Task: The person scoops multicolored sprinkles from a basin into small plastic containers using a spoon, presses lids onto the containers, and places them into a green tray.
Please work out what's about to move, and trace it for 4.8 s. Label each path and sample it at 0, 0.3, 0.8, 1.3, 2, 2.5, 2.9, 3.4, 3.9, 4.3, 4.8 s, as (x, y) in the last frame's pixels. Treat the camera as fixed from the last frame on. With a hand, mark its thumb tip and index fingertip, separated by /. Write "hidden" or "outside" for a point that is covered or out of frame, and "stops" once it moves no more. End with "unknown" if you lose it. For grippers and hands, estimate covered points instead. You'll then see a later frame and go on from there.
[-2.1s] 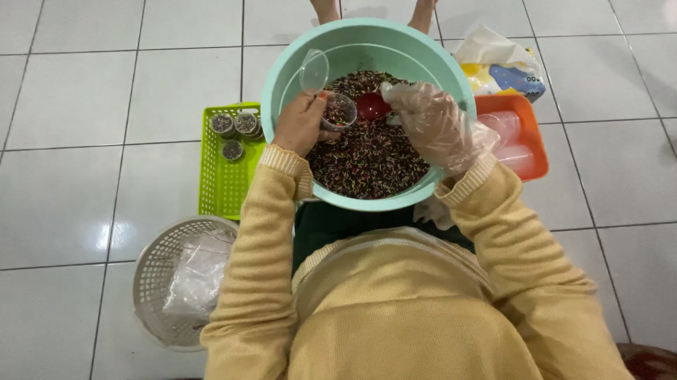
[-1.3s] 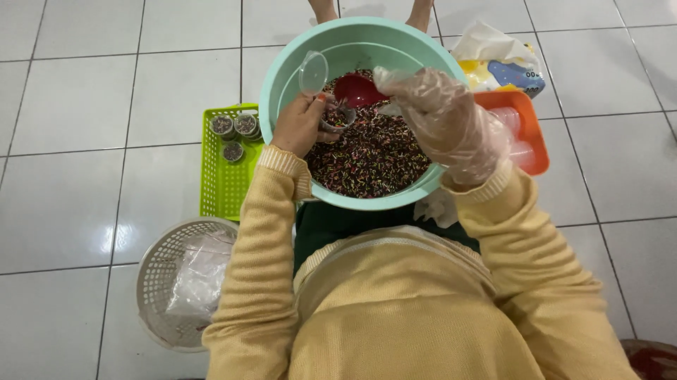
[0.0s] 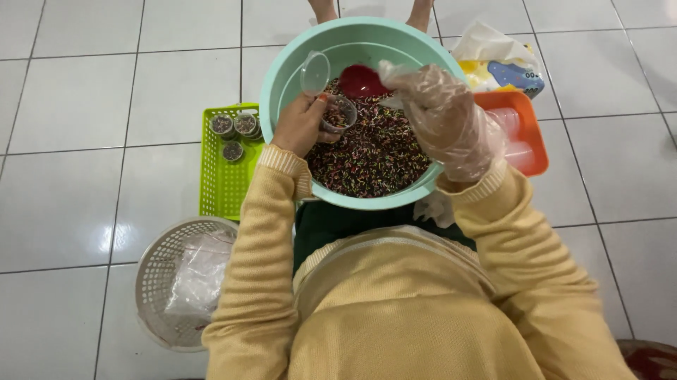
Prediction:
red plastic spoon: (363, 81) (370, 116) (380, 100) (375, 96) (383, 101) (375, 96) (371, 124) (357, 90) (370, 124) (380, 103) (373, 95)
right hand: (402, 83)/(389, 78) (404, 107)/(395, 104) (418, 102)/(422, 76) (406, 91)/(392, 92) (395, 100)/(386, 99) (408, 91)/(395, 88) (447, 121)/(400, 103) (398, 90)/(385, 89) (385, 112)/(375, 114) (412, 92)/(406, 94) (404, 91)/(398, 94)

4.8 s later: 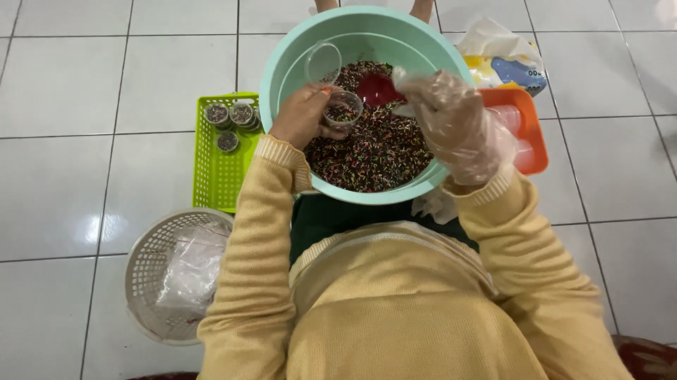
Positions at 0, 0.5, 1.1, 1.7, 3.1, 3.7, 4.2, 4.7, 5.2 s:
red plastic spoon: (378, 90) (377, 117) (377, 94) (380, 108) (377, 83) (375, 118) (382, 83) (376, 116) (383, 98)
right hand: (410, 87)/(404, 89) (402, 112)/(398, 109) (406, 86)/(396, 92) (407, 84)/(399, 88) (410, 84)/(402, 80) (387, 109)/(381, 109) (416, 78)/(410, 86) (396, 102)/(388, 102) (421, 92)/(412, 95)

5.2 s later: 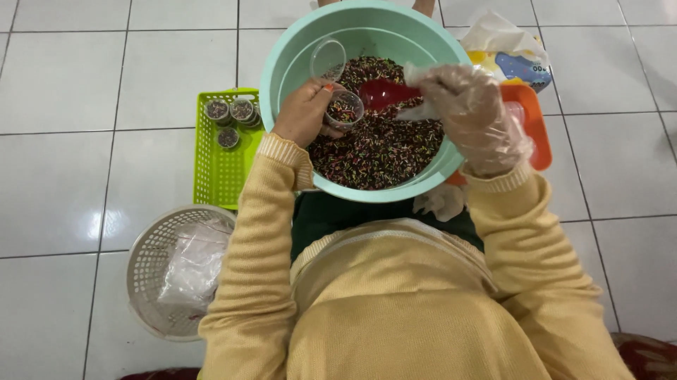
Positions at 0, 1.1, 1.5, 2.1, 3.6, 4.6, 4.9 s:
red plastic spoon: (384, 93) (387, 89) (381, 79) (386, 104) (366, 88) (386, 76) (376, 76)
right hand: (422, 87)/(414, 90) (419, 79)/(410, 79) (407, 82)/(395, 86) (413, 91)/(408, 89) (411, 87)/(405, 83) (429, 80)/(414, 78) (430, 82)/(411, 80)

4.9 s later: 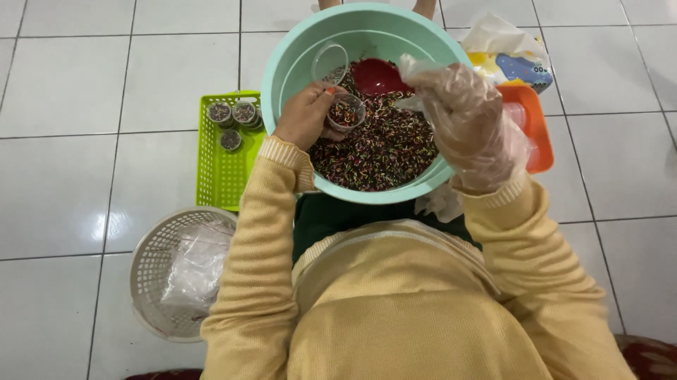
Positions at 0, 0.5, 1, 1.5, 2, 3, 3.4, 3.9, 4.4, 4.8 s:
red plastic spoon: (377, 77) (377, 119) (373, 88) (399, 111) (396, 97) (383, 105) (388, 106) (392, 82) (397, 66) (393, 84)
left hand: (327, 89)/(341, 95) (325, 87)/(340, 96) (333, 89)/(346, 96) (328, 88)/(342, 93) (324, 90)/(337, 95) (319, 82)/(332, 82) (320, 82)/(334, 85) stops
right hand: (431, 83)/(412, 81) (391, 104)/(381, 106) (420, 96)/(405, 85) (421, 104)/(410, 107) (434, 89)/(423, 102) (401, 108)/(383, 112) (411, 102)/(405, 117) (429, 80)/(429, 79) (440, 56)/(422, 50) (418, 78)/(407, 82)

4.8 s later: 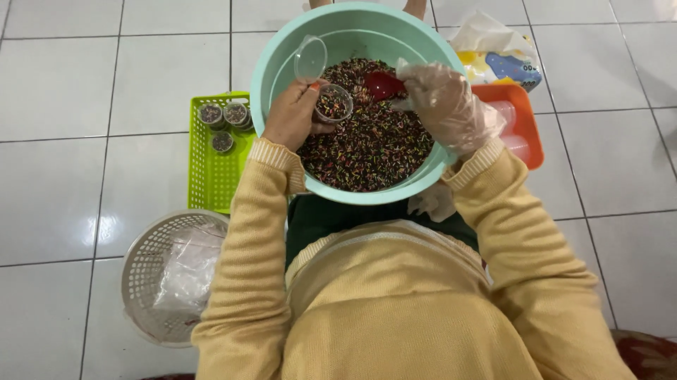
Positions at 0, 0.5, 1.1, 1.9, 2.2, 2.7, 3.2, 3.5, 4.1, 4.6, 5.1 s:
red plastic spoon: (384, 85) (371, 85) (413, 102) (406, 84) (404, 104) (400, 92) (399, 91) (396, 103) (364, 93) (411, 90) (401, 106)
left hand: (317, 86)/(330, 85) (318, 86)/(328, 87) (316, 86)/(326, 84) (332, 88)/(342, 88) (323, 92)/(336, 89) stops
right hand: (409, 79)/(398, 83) (404, 83)/(393, 75) (436, 98)/(433, 90) (453, 86)/(440, 84) (434, 108)/(435, 99) (440, 86)/(429, 84) (426, 82)/(418, 88) (400, 98)/(402, 96) (414, 94)/(396, 95) (441, 90)/(434, 88) (417, 97)/(411, 102)

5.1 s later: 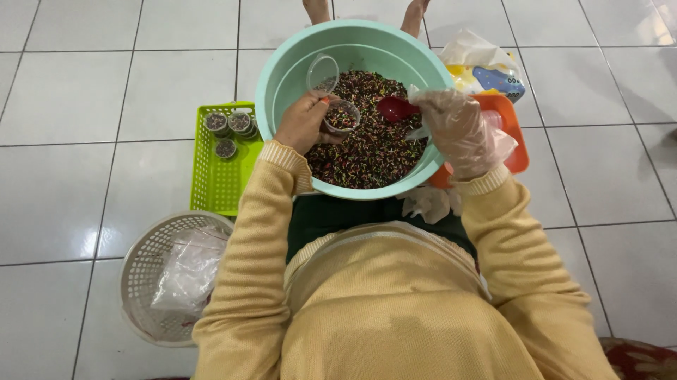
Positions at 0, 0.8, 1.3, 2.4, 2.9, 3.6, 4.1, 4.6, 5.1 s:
red plastic spoon: (397, 109) (360, 100) (391, 110) (387, 91) (393, 110) (363, 98) (391, 111) (388, 100) (372, 87)
right hand: (411, 100)/(406, 105) (396, 97)/(386, 98) (423, 102)/(408, 112) (418, 96)/(408, 96) (410, 107)/(401, 106) (402, 97)/(392, 95) (421, 106)/(408, 113) (425, 96)/(415, 100) (415, 97)/(393, 87)

